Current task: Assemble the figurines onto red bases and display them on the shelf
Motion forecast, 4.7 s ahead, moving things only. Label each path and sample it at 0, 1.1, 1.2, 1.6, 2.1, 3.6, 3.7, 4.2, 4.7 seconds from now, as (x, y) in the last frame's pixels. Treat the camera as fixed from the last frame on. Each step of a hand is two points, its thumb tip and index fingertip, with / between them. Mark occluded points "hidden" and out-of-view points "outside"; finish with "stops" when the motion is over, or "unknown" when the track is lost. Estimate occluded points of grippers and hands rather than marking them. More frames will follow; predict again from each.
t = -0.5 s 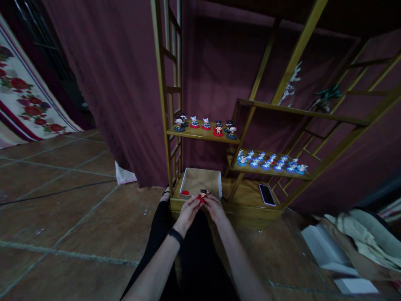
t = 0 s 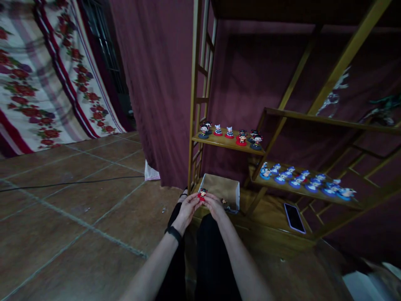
small black-haired figurine: (203, 194) (203, 195) (204, 196) (204, 194) (202, 196) (208, 193) (207, 193) (209, 194) (211, 174)
round red base: (202, 199) (203, 200) (203, 201) (203, 199) (201, 200) (204, 196) (204, 196) (205, 197) (209, 178)
left hand: (200, 199)/(199, 194) (201, 197)/(201, 194) (203, 197)/(202, 195) (204, 197)/(201, 196) (203, 198)/(200, 196) (209, 200)/(207, 192) (208, 200)/(208, 192) (207, 201)/(208, 193) (214, 181)/(211, 176)
right hand: (204, 197)/(203, 194) (204, 197)/(204, 194) (205, 198)/(205, 195) (205, 198)/(204, 195) (202, 198)/(202, 197) (209, 196)/(207, 192) (209, 196)/(207, 192) (208, 195)/(207, 192) (213, 177)/(210, 177)

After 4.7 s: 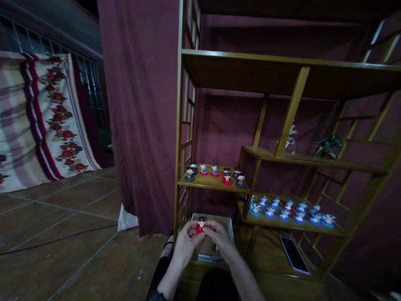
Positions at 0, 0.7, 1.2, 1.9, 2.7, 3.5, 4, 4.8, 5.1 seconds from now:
small black-haired figurine: (201, 223) (203, 197) (204, 195) (193, 219) (196, 235) (204, 243) (201, 241) (193, 246) (193, 247)
round red base: (199, 229) (202, 202) (202, 200) (194, 224) (195, 244) (196, 245) (197, 245) (193, 254) (193, 254)
left hand: (206, 234)/(202, 225) (203, 208)/(200, 191) (203, 206)/(197, 188) (195, 224)/(194, 223) (190, 248)/(196, 241) (198, 255)/(204, 247) (198, 251)/(200, 245) (195, 248)/(192, 248) (194, 250)/(191, 249)
right hand: (204, 228)/(201, 226) (201, 205)/(202, 192) (199, 203)/(202, 191) (197, 225)/(196, 222) (197, 247)/(197, 241) (202, 248)/(204, 243) (201, 246)/(203, 243) (193, 249)/(197, 249) (193, 251)/(197, 250)

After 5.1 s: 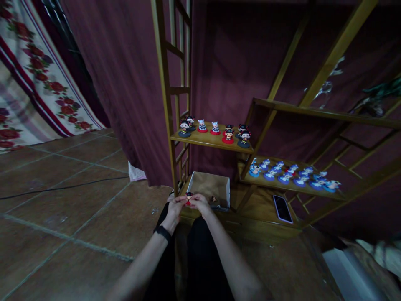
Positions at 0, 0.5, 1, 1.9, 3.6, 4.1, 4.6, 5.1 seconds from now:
small black-haired figurine: (189, 197) (190, 197) (189, 194) (190, 194) (176, 198) (173, 197) (179, 199) (187, 195)
round red base: (188, 202) (190, 203) (189, 200) (191, 198) (180, 200) (175, 203) (182, 201) (190, 200)
left hand: (189, 199)/(187, 198) (191, 199)/(188, 198) (188, 198)/(187, 196) (190, 198)/(189, 195) (180, 198)/(177, 195) (177, 201)/(174, 197) (180, 201)/(178, 198) (188, 199)/(186, 196)
right hand: (188, 200)/(192, 200) (191, 199)/(193, 197) (192, 198)/(192, 195) (193, 197)/(192, 194) (205, 193)/(200, 192) unknown

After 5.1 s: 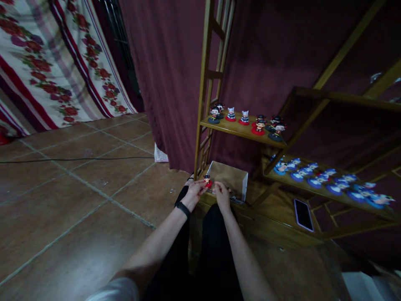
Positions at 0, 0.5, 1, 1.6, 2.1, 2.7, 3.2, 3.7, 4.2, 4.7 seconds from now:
left hand: (207, 184)/(206, 181) (213, 186)/(212, 182) (212, 186)/(211, 182) (210, 184)/(210, 182) (210, 184)/(210, 182) (211, 184)/(210, 182) (209, 182)/(211, 180) (209, 182)/(214, 178) (208, 182)/(213, 175) (211, 185)/(210, 182)

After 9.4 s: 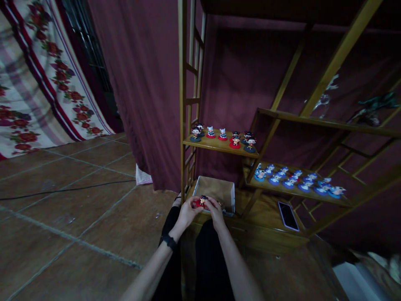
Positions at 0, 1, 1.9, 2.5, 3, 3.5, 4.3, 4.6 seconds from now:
small black-haired figurine: (202, 201) (210, 149) (210, 138) stops
round red base: (197, 203) (206, 154) (209, 143) stops
small black-haired figurine: (219, 204) (219, 204) (219, 204) (219, 204) (219, 204) (219, 204) (218, 203) (203, 194)
left hand: (203, 209)/(200, 200) (194, 210)/(192, 202) (184, 216)/(184, 212) (182, 220)/(182, 217) (182, 222)/(183, 220) (181, 224)/(181, 222) (180, 227)/(179, 225) (189, 213)/(190, 211)
right hand: (207, 201)/(204, 198) (209, 150)/(210, 143) (206, 143)/(209, 132) (206, 142)/(210, 132) (206, 142)/(211, 131) (214, 148)/(215, 137) (215, 203)/(216, 200) (204, 188)/(204, 188)

